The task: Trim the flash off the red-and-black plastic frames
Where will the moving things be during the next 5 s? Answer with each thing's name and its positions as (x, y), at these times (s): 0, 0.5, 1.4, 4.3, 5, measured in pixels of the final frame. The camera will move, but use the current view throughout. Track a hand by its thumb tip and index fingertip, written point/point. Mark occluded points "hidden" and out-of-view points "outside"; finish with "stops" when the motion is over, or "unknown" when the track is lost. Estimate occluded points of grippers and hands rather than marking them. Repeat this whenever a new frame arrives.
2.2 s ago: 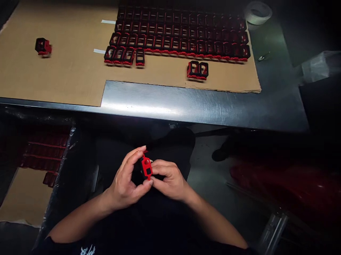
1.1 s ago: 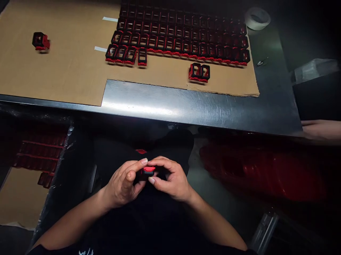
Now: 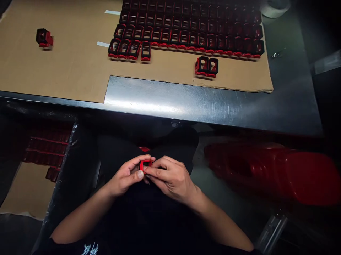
red-and-black plastic frame: (145, 166) (144, 173) (142, 169) hidden (44, 172)
red-and-black plastic frame: (213, 67) (213, 67) (213, 67) (217, 59) (149, 156)
red-and-black plastic frame: (202, 66) (202, 66) (202, 66) (206, 57) (141, 155)
left hand: (144, 176)/(151, 156) (148, 183)/(136, 159) (148, 185)/(138, 152) (86, 142)/(86, 136) (145, 148)/(146, 146)
right hand: (148, 173)/(142, 170) (151, 170)/(149, 160) (148, 171)/(145, 176) (200, 72)/(205, 62) (145, 175)/(152, 149)

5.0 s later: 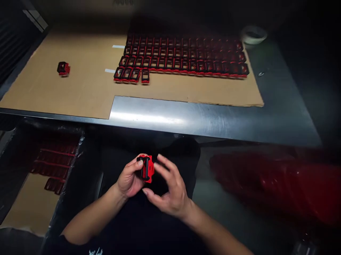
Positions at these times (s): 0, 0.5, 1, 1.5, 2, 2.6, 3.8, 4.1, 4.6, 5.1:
red-and-black plastic frame: (148, 168) (153, 175) (151, 177) (148, 176) (147, 179) (148, 182) (152, 183) (150, 179) (149, 175) (143, 183)
red-and-black plastic frame: (141, 167) (134, 186) (140, 184) (135, 176) (136, 186) (137, 187) (139, 190) (138, 185) (136, 185) (133, 189)
left hand: (145, 161)/(147, 158) (143, 171)/(145, 169) (150, 185)/(153, 170) (143, 182)/(146, 163) (152, 198)/(144, 160) (150, 190)/(146, 163) (152, 191)/(136, 170) (156, 196)/(136, 155) (147, 190)/(147, 164) (148, 194)/(138, 173)
right hand: (145, 187)/(151, 162) (148, 185)/(149, 158) (151, 186)/(152, 161) (150, 189)/(151, 189) (147, 189)/(145, 192) (153, 185)/(150, 179) (153, 186)/(148, 172) (155, 174)/(147, 174) (149, 183)/(146, 179) (153, 184)/(146, 177)

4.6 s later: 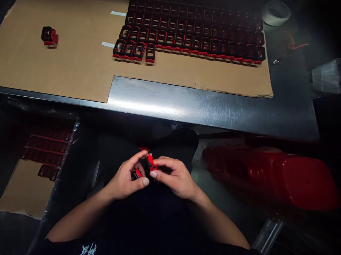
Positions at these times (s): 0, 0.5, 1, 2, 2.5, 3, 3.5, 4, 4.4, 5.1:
red-and-black plastic frame: (151, 164) (145, 171) (152, 177) (150, 179) stops
red-and-black plastic frame: (137, 174) (135, 177) (143, 185) (141, 187) (139, 187) (139, 187) (139, 187) (140, 186) stops
left hand: (148, 178)/(148, 152) (149, 182)/(141, 161) (150, 180)/(150, 175) (149, 183)/(150, 173) (150, 183)/(150, 172) (149, 183)/(150, 172) (149, 182)/(150, 172) (149, 181)/(149, 170) stops
right hand: (152, 172)/(147, 167) (155, 173)/(148, 166) (155, 174)/(151, 175) (155, 176)/(149, 178) (155, 177)/(149, 179) (153, 175)/(149, 179) (154, 177)/(148, 179) (153, 174)/(151, 177) (156, 165)/(151, 171) (154, 177)/(149, 174)

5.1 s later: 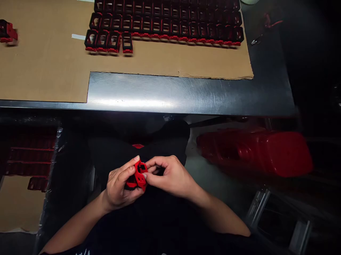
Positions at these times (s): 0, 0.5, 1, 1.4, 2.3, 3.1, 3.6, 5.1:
red-and-black plastic frame: (141, 175) (140, 175) (137, 171) (139, 171) (137, 169) (141, 161) (97, 171) (19, 186)
red-and-black plastic frame: (131, 183) (130, 182) (127, 180) (128, 179) (127, 178) (126, 177) (122, 157) (145, 159)
left hand: (144, 180)/(137, 165) (145, 180)/(137, 164) (143, 182)/(131, 159) (145, 185)/(132, 160) (143, 180)/(131, 153) (139, 183)/(132, 159) (94, 179)/(95, 164) (134, 140)/(143, 137)
right hand: (146, 173)/(141, 171) (147, 173)/(140, 172) (147, 162)/(156, 171) (149, 174)/(143, 177) (143, 178)/(139, 178) (148, 164)/(145, 157) (130, 176)/(119, 163) (139, 170)/(137, 143)

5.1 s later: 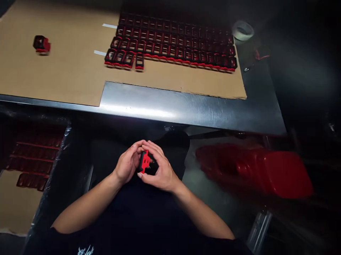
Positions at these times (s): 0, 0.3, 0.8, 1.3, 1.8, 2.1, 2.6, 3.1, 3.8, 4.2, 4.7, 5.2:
red-and-black plastic frame: (147, 162) (147, 162) (142, 164) (142, 163) (142, 165) (142, 166) (142, 167) (145, 171) (140, 168) (139, 173) (139, 172) (139, 169)
left hand: (138, 143)/(146, 142) (144, 168)/(148, 152) (141, 172)/(144, 156) (142, 179)/(138, 148) (142, 176)/(140, 150) (142, 176)/(135, 149) (141, 170)/(134, 160) (149, 184)/(135, 154) (141, 184)/(143, 153) (143, 181)/(137, 167) (145, 181)/(136, 167) (144, 183)/(133, 162)
right hand: (140, 173)/(140, 146) (144, 170)/(144, 145) (156, 165)/(149, 166) (143, 177)/(141, 178) (146, 172)/(140, 172) (149, 167)/(145, 161) (143, 174)/(143, 160) (149, 173)/(144, 165) (145, 174)/(139, 174) (146, 171)/(141, 166) (144, 171)/(141, 170) (144, 169)/(141, 175)

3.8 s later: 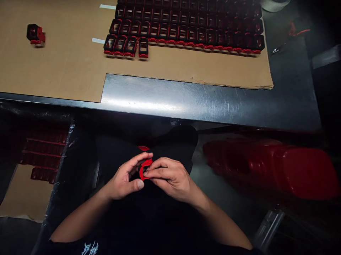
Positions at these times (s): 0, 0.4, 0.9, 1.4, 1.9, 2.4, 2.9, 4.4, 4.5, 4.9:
red-and-black plastic frame: (145, 169) (146, 173) (150, 174) (146, 171) (136, 167) (130, 163) (59, 204) hidden hidden hidden
red-and-black plastic frame: (143, 48) (143, 48) (143, 48) (143, 48) (143, 48) (143, 48) (143, 48) (143, 48) (143, 48) (137, 47)
left hand: (147, 186)/(148, 153) (148, 182)/(142, 169) (150, 182)/(140, 169) (149, 184)/(138, 163) (148, 181)/(133, 152) (144, 183)/(134, 152) (99, 190)/(102, 175) unknown
right hand: (150, 176)/(144, 176) (151, 172)/(146, 167) (149, 172)/(146, 171) (150, 171)/(146, 176) (146, 176)/(143, 170) (145, 173)/(146, 162) (130, 181)/(126, 170) (186, 59)/(183, 51) (153, 63)/(149, 48) (125, 54)/(132, 50)

